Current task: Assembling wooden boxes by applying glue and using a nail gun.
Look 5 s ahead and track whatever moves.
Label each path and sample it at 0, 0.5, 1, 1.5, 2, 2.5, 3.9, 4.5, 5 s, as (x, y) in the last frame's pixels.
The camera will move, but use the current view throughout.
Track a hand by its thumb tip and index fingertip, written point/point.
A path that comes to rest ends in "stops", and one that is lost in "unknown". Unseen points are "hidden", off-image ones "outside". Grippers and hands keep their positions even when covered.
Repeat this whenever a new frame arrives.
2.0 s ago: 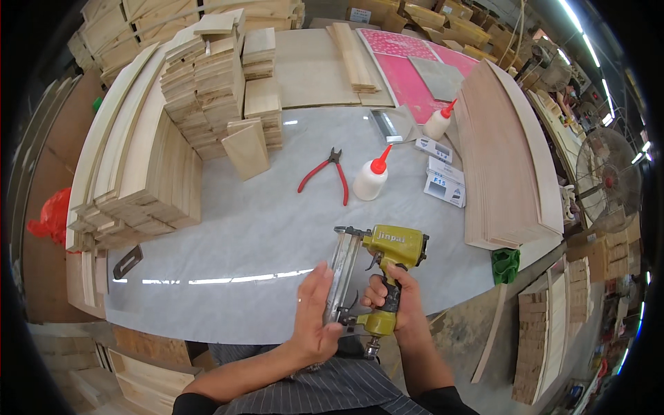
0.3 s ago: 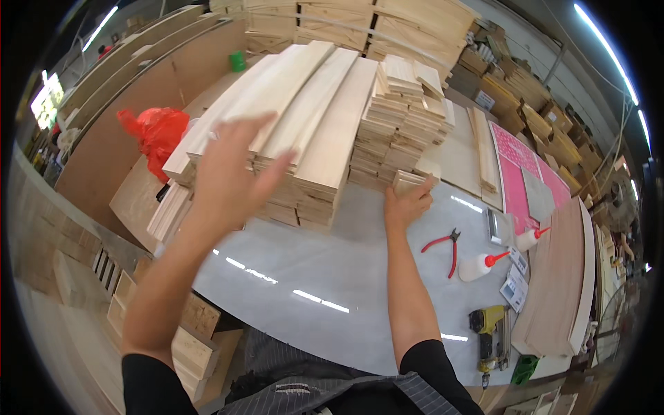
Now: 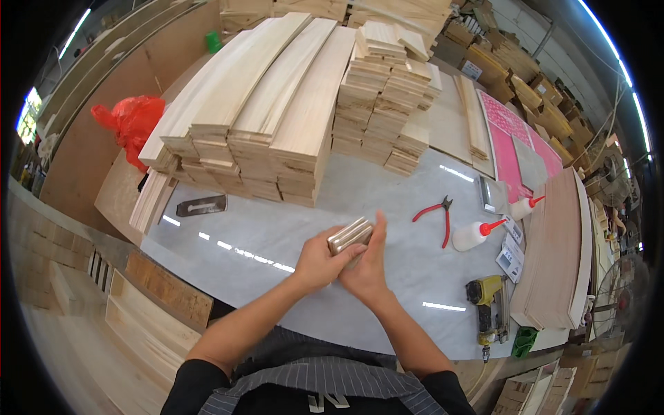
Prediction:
white glue bottle with red nozzle: (470, 236) (470, 236) (470, 236) (470, 236) (470, 236) (470, 236) (487, 239) (450, 324) (420, 325)
bundle of short wooden boards: (350, 237) (341, 259) (371, 272) (371, 290) (370, 281) (364, 289) (351, 293) stops
left hand: (362, 252)/(345, 221) (341, 268)/(334, 254) (367, 281)/(368, 253) (369, 304)/(366, 258) (366, 298)/(361, 268) (356, 303)/(354, 277) (362, 311)/(351, 277) (366, 310)/(350, 275) (368, 311)/(352, 274)
right hand: (334, 256)/(385, 211) (409, 148)/(420, 126) (396, 268)/(397, 257) (405, 270)/(373, 270) (416, 227)/(423, 212) (416, 154)/(416, 137) (476, 240)/(495, 234) (444, 348)/(483, 305) (409, 349)/(455, 309)

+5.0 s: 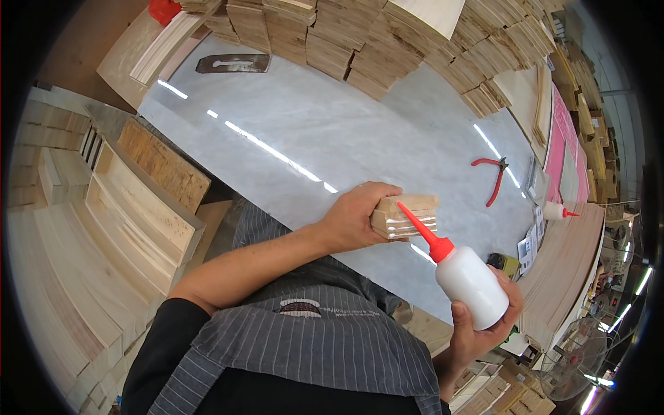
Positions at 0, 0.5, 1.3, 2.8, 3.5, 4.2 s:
white glue bottle with red nozzle: (470, 284) (466, 282) (487, 280) (467, 291) (487, 288) (476, 293)
right hand: (451, 308)/(504, 280) (449, 302)/(498, 277) (474, 293)/(515, 279) (454, 311)/(497, 285) (475, 301)/(512, 286) (463, 310)/(502, 288)

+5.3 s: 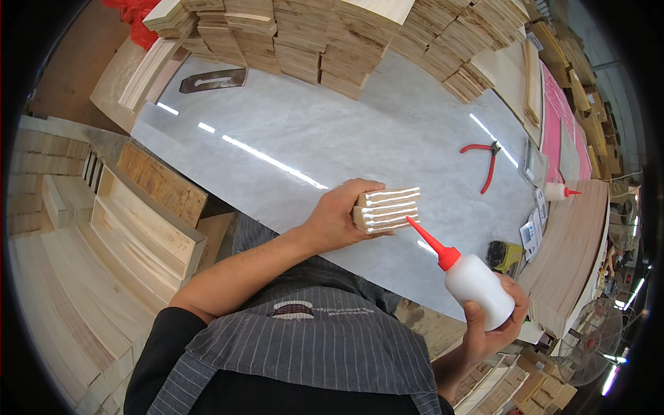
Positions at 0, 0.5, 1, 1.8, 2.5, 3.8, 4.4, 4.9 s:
white glue bottle with red nozzle: (478, 289) (459, 296) (474, 294) (480, 176) (491, 174) stops
bundle of short wooden boards: (388, 209) (389, 208) (386, 207) (449, 89) (460, 90) stops
long wooden plank: hidden hidden hidden outside outside (233, 93) (260, 139) (269, 156)
short wooden board: hidden hidden hidden hidden hidden (425, 220) (401, 217) (389, 222)
left hand: (388, 236)/(384, 189) (386, 233)/(384, 186) (385, 233)/(382, 188) (447, 111)/(442, 80) outside (345, 222)/(349, 186) (352, 230)/(396, 179) (365, 250)/(407, 192)
right hand: (464, 306)/(505, 284) (445, 319)/(491, 290) (463, 311)/(504, 289) (471, 176)/(493, 173) (430, 100)/(484, 100) (402, 235)/(448, 198) (380, 241)/(419, 196) (371, 244)/(405, 196)

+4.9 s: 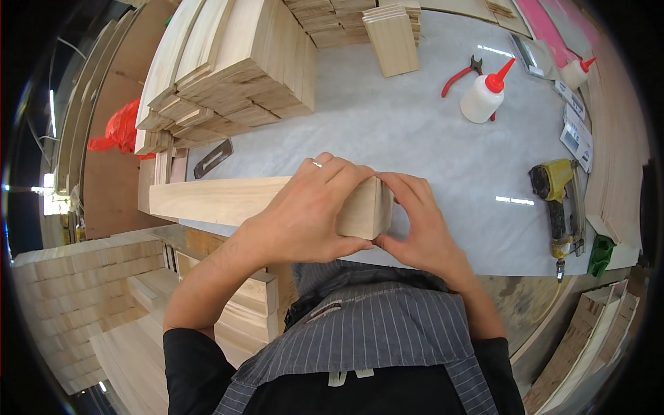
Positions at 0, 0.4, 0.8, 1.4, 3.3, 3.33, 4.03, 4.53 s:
yellow-green pneumatic nail gun: (559, 200) (559, 200) (559, 200) (559, 200) (486, 186) (486, 186) (505, 215) (489, 249)
short wooden board: (384, 207) (378, 214) (375, 215) (372, 215) (387, 215) (387, 215) hidden hidden
left hand: (362, 245)/(372, 174) (356, 244)/(371, 182) (352, 245)/(368, 180) (349, 246)/(365, 183) (375, 233)/(379, 188) (375, 232)/(380, 188) (378, 230)/(380, 192) (376, 232)/(381, 194)
right hand: (381, 235)/(383, 177) (376, 238)/(375, 180) (374, 238)/(373, 179) (369, 239)/(369, 181) (489, 241)/(503, 174) (488, 242)/(501, 175) (511, 281)/(515, 217) (496, 305)/(512, 218)

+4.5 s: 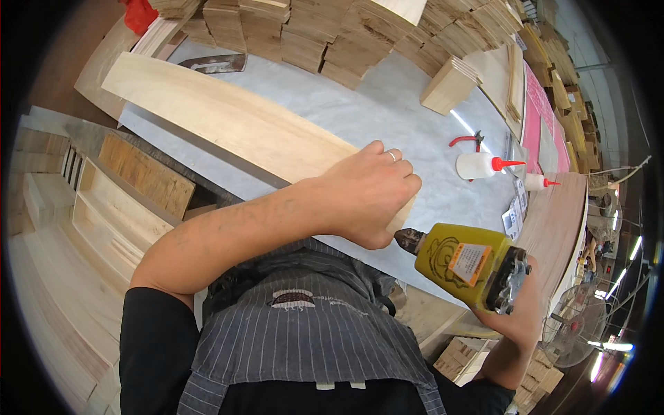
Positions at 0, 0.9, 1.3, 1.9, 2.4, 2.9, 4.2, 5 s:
yellow-green pneumatic nail gun: (469, 267) (481, 242) (479, 250) stops
long wooden plank: (247, 127) (293, 93) (290, 175) (307, 178) (382, 203) (385, 200) (397, 204) (369, 191)
short wooden board: hidden hidden hidden (442, 252) (423, 247) (420, 246) (415, 242) (415, 243)
left hand: (379, 225)/(399, 195) (171, 47)/(199, 57) (205, 131)/(220, 142) (383, 259)/(408, 220) (408, 268)/(446, 222) (396, 264)/(434, 219) (396, 261)/(435, 220) (401, 262)/(435, 225)
right hand: (468, 305)/(495, 251) (467, 231)/(495, 210) (430, 82)/(487, 86) (422, 269)/(458, 234) (409, 262)/(437, 220) (406, 261)/(436, 221) (398, 260)/(430, 219) (401, 262)/(428, 219)

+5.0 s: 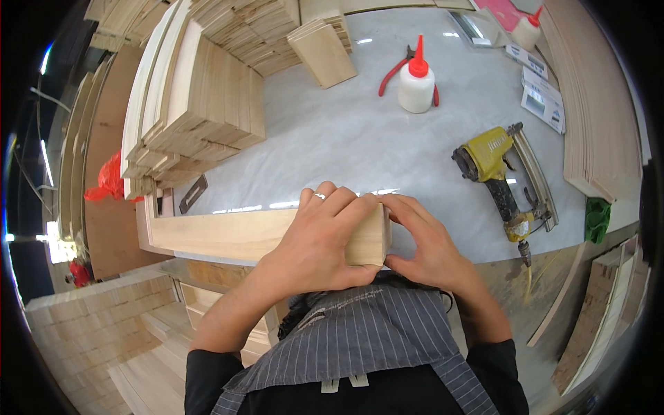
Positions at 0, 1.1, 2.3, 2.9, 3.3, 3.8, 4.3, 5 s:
yellow-green pneumatic nail gun: (503, 176) (524, 201) (513, 214) (471, 275) (543, 187) (511, 166) hidden hidden
white glue bottle with red nozzle: (416, 86) (416, 86) (416, 86) (416, 86) (416, 86) (416, 86) (423, 38) (165, 220)
long wooden plank: (254, 234) (254, 226) (256, 226) (255, 219) (250, 228) (281, 229) (299, 207) (316, 196)
short wooden board: hidden hidden hidden hidden (146, 237) (175, 229) (215, 213) (241, 188)
short wooden board: (387, 230) (403, 234) (406, 236) (417, 217) (423, 203) (431, 186) (451, 192) hidden
left hand: (365, 263)/(377, 205) (392, 252)/(389, 208) (397, 252)/(391, 210) (396, 250)/(392, 209) (283, 248)/(270, 211) (319, 248)/(321, 229) (359, 228)/(336, 190) (376, 218)/(352, 184)
right hand: (388, 255)/(380, 198) (529, 247)/(542, 183) (529, 255)/(535, 200) (485, 321)/(502, 249) (539, 216)/(546, 174) (493, 133)/(495, 88) (441, 42)/(452, 11) (178, 197)/(181, 154)

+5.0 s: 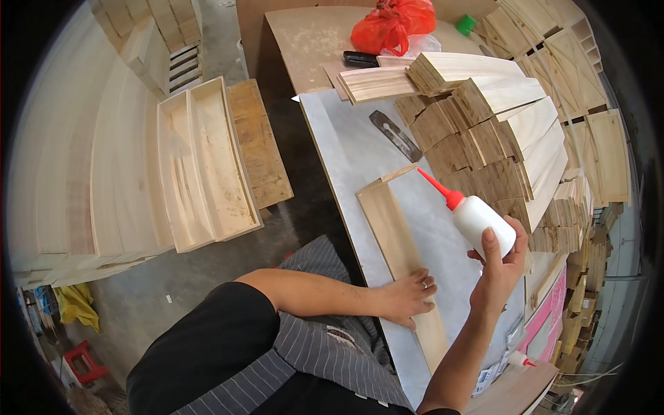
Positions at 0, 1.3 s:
white glue bottle with red nozzle: (481, 225) (461, 226)
right hand: (487, 230)/(505, 218) (471, 232)/(485, 220)

